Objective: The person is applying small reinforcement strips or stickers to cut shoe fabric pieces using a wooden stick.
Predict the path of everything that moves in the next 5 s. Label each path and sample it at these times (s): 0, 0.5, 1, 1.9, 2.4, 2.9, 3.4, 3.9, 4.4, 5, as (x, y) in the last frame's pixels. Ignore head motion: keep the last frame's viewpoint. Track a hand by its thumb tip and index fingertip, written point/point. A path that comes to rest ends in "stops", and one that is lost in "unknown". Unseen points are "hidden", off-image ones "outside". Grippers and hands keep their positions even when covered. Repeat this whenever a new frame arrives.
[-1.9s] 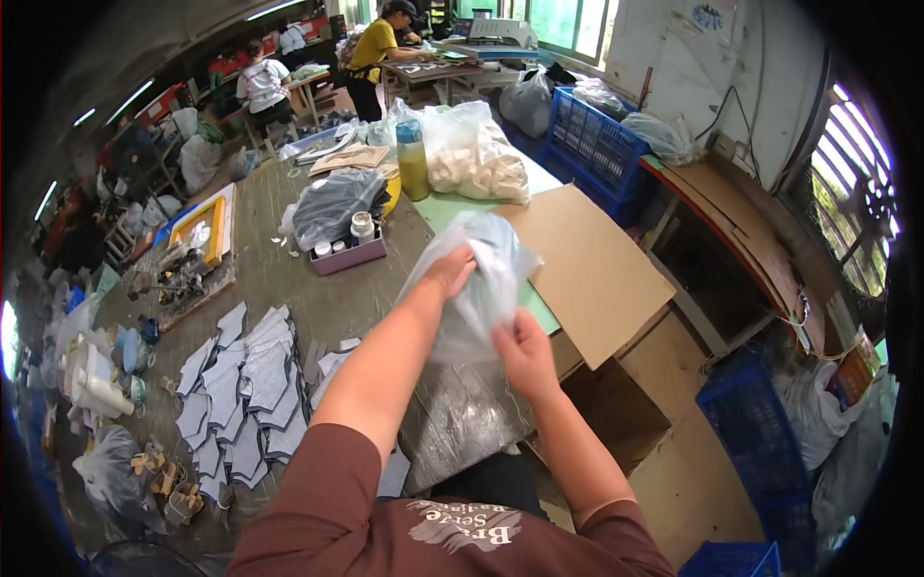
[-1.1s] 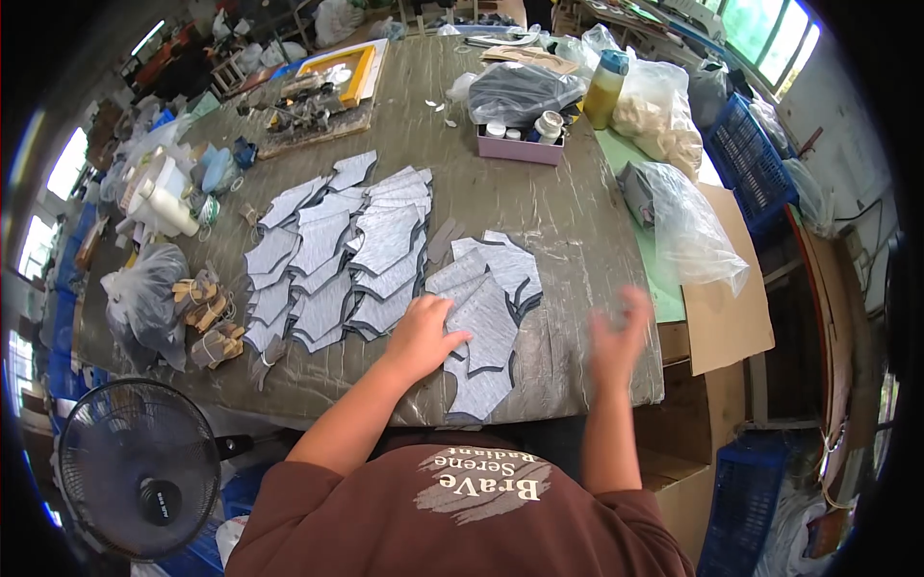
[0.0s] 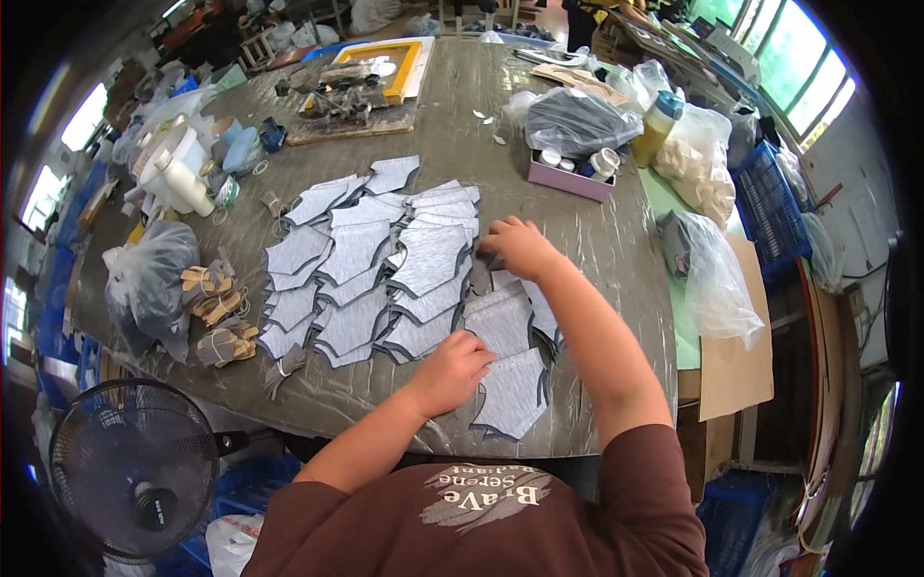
bundle of adhesive strips: (482, 268) (514, 249) (381, 377) (277, 371) (315, 375) (351, 389) (371, 426) (378, 431) (383, 412) (395, 388)
left hand: (485, 371)/(490, 359) (493, 368)/(499, 358) (397, 385)/(398, 374) (296, 373)/(289, 359) (307, 374)/(301, 359) (357, 384)/(351, 360) (372, 410)/(370, 394) (378, 412)/(372, 400) (378, 401)/(371, 371) (395, 365)/(404, 357)
right hand: (504, 259)/(487, 255) (541, 246)/(535, 243) (420, 389)/(412, 357) (314, 369)/(319, 357) (359, 375)/(373, 368) (391, 404)/(409, 413) (403, 399)/(407, 415) (392, 411)/(386, 428) (405, 409)/(405, 399) (458, 412)/(451, 390)

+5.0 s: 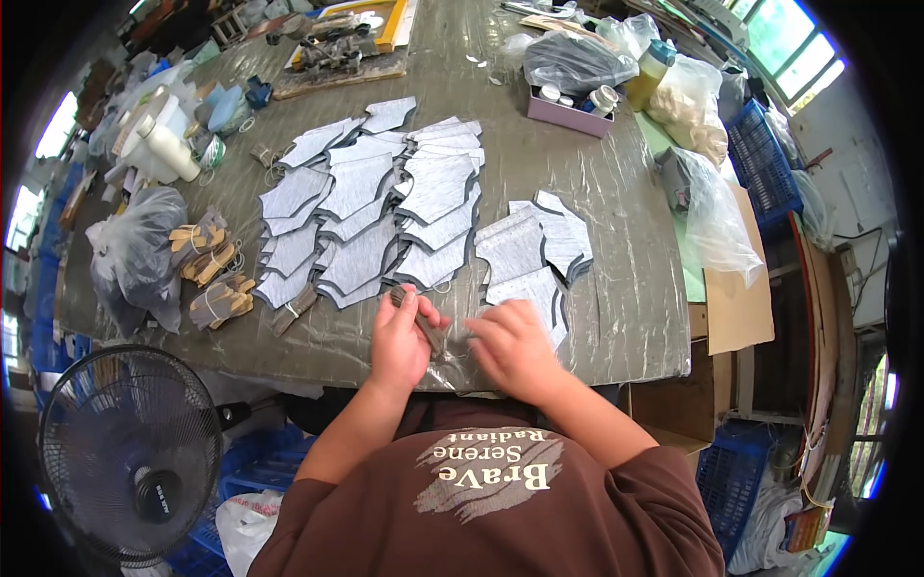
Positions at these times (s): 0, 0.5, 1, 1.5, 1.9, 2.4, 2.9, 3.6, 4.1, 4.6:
bundle of adhesive strips: (416, 317) (451, 336) (488, 349) (492, 362) (472, 352) (442, 364) (453, 317) (469, 353) (464, 338) (449, 328)
gray fabric piece: (531, 300) (512, 334) (531, 332) stops
gray reinforcement strip: hidden hidden hidden hidden (522, 393) (502, 356) (513, 326) (541, 347) (530, 342) (518, 322)
left hand: (410, 298)/(419, 290) (466, 337)/(478, 309) (487, 362)/(500, 329) (495, 377)/(511, 349) (491, 367)/(494, 328) (462, 362)/(461, 360) (473, 325)/(471, 325) (494, 356)/(492, 354) (490, 346)/(489, 340) (472, 326)/(469, 330)
right hand: (480, 345)/(473, 319) (498, 378)/(501, 348) (504, 359)/(502, 355) (505, 370)/(503, 368) (523, 368)/(520, 373) (565, 346)/(570, 340) (522, 375)/(522, 357) (530, 368)/(543, 360) (540, 365)/(551, 346) (525, 373)/(526, 358)

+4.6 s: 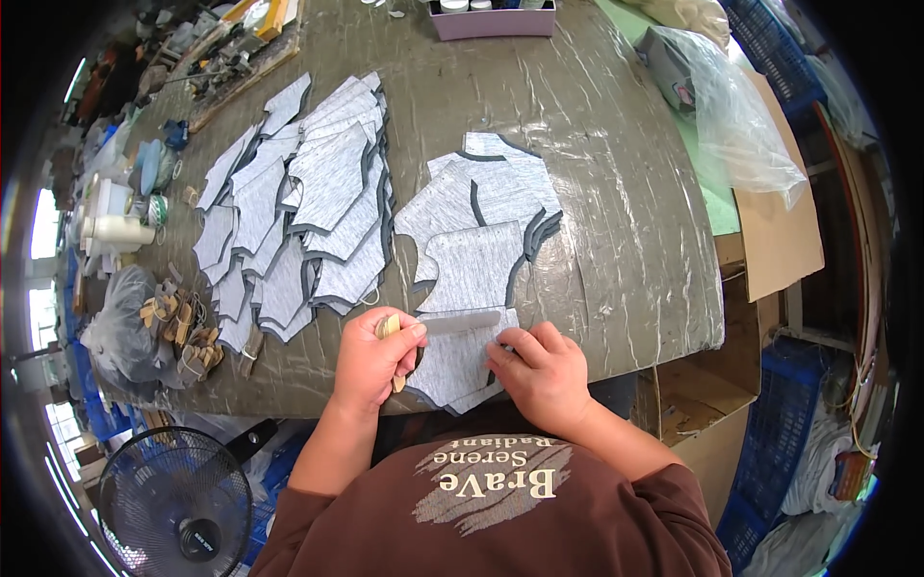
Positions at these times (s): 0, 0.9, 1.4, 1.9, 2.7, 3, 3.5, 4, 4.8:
bundle of adhesive strips: (391, 339) (397, 327) (392, 349) (407, 359) (417, 349) (415, 362) (408, 350) (443, 347) (456, 363)
gray fabric piece: (459, 358) (459, 358) (461, 374) (476, 384) (586, 325) stops
gray fabric piece: (474, 267) (474, 267) (474, 267) (474, 267) (474, 267) (474, 267) (461, 289) stops
gray reinforcement strip: (462, 323) (460, 319) (466, 332) (485, 339) (609, 266) stops
tan backing paper scraps: hidden hidden hidden hidden (469, 411) hidden hidden hidden (503, 394)
left hand: (419, 329)/(417, 335) (420, 327)/(415, 334) (420, 344)/(416, 342) (427, 345)/(442, 345) (355, 302)/(393, 308) (323, 302)/(397, 309) (411, 336)/(448, 310) (456, 363)/(459, 323) (457, 365)/(473, 335)
right hand: (499, 368)/(494, 354) (505, 369)/(498, 357) (495, 360)/(508, 313) (525, 330)/(526, 328) (433, 369)/(435, 352) (450, 374)/(448, 355) (484, 324)/(472, 278) (466, 357)/(467, 348) (475, 360)/(477, 365)

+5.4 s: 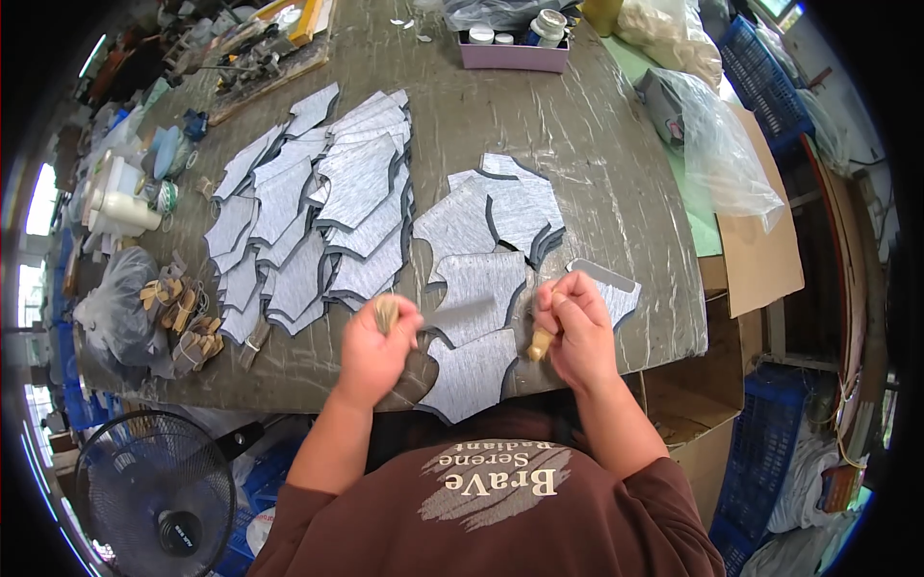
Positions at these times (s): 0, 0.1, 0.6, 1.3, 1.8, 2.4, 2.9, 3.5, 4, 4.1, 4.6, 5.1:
bundle of adhesive strips: (385, 314) (389, 287) (422, 257) (441, 260) (438, 322) (424, 346) (463, 339) (467, 343) (463, 352) (455, 346) (423, 322) (426, 322)
gray fabric piece: (478, 291) (478, 291) (478, 291) (478, 291) (493, 334) (600, 306) stops
gray fabric piece: (469, 375) (469, 375) (469, 375) (469, 375) (473, 368) (478, 357) (485, 362) stops
gray reinforcement strip: (459, 312) (458, 282) (480, 271) (478, 269) (508, 289) (603, 271) stops
gray reinforcement strip: hidden hidden hidden hidden hidden hidden hidden hidden (502, 393) (469, 354) (484, 331) (482, 332)
left hand: (421, 322)/(418, 317) (419, 297)/(417, 294) (442, 269)/(441, 269) (446, 269)/(436, 262) (460, 344)/(453, 321) (450, 358)/(429, 344) (462, 346)/(472, 316) (472, 355)/(473, 312) (480, 349)/(473, 335) (488, 363)/(479, 350) (446, 333)/(441, 335) (445, 334)/(436, 337)
right hand: (542, 300)/(545, 301) (525, 302)/(527, 289) (500, 328)/(499, 303) (502, 328)/(504, 304) (541, 292)/(547, 283) (642, 277)/(648, 261) (472, 356)/(472, 351) (475, 362)/(478, 363) (491, 352)/(494, 361) (509, 335)/(511, 341) (509, 376)/(507, 362) (510, 375)/(508, 364)

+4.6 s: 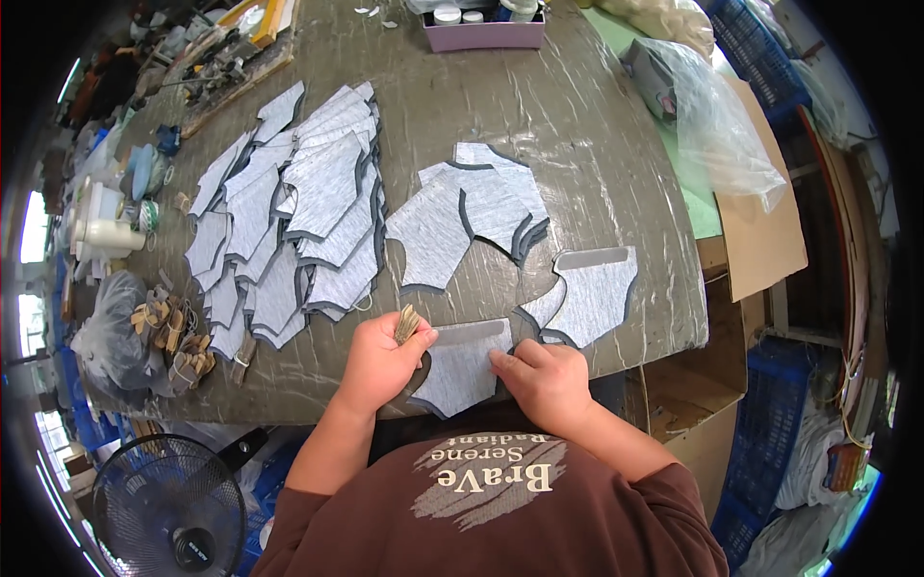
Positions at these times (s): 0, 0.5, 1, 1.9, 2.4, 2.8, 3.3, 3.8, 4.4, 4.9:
bundle of adhesive strips: (407, 325) (411, 323) (414, 334) (424, 354) (430, 366) (435, 369) (436, 380) (430, 364) (340, 367) (351, 344)
gray fabric piece: (462, 366) (462, 366) (486, 382) (599, 295) stops
gray fabric piece: (429, 232) (429, 232) (429, 232) (450, 355) (416, 369) stops
small stack of gray fabric pieces: (502, 202) (502, 202) (502, 202) (488, 293) (460, 305) stops
gray reinforcement strip: (469, 332) (467, 333) (498, 349) (607, 254) stops
tan backing paper scraps: hidden hidden hidden hidden (476, 372) (486, 364) (483, 386) (480, 409) (508, 304) (539, 316)
left hand: (432, 334)/(426, 336) (431, 335)/(423, 338) (448, 343)/(439, 347) (440, 318)/(419, 273) (437, 379)/(429, 323) (441, 385)/(441, 327) (454, 409)/(436, 319) (433, 390)/(457, 336) (375, 367)/(370, 370) (378, 348)/(375, 351)
right hand: (500, 374)/(497, 361) (501, 373)/(498, 363) (523, 356)/(525, 332) (615, 294)/(616, 276) (444, 378)/(445, 372) (448, 379)/(447, 379) (447, 375)/(447, 374) (447, 376)/(448, 381) (479, 316)/(472, 304) (459, 356)/(452, 330)

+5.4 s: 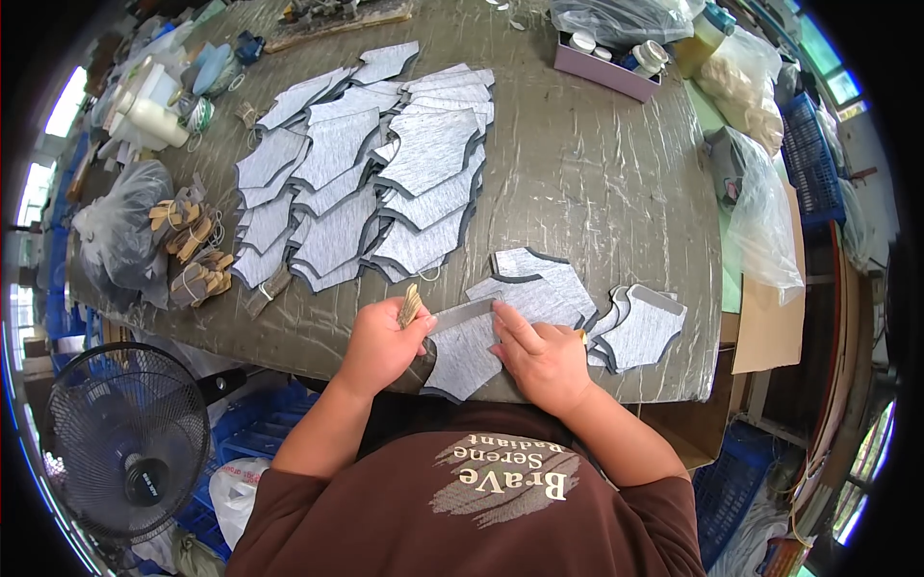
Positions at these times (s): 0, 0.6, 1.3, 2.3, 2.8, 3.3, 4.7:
bundle of adhesive strips: (410, 306) (413, 316) hidden (372, 158) (371, 307) (389, 295) (413, 304)
gray reinforcement strip: (465, 313) (464, 314) (471, 325) (550, 183) (434, 315) (454, 314) (454, 314)
tan backing paper scraps: (583, 338) (584, 338) (542, 356) (524, 357) hidden hidden hidden
left hand: (432, 320)/(426, 324) (428, 319)/(413, 323) (432, 334)/(424, 331) (467, 200)/(463, 152) (396, 325)/(399, 317) (412, 316)/(416, 312) (417, 322)/(404, 312)
right hand: (501, 353)/(502, 330) (504, 351)/(504, 332) (478, 385)/(455, 355) (462, 378)/(446, 354) (483, 370)/(477, 350) (483, 370)/(482, 345) (491, 368)/(485, 342)

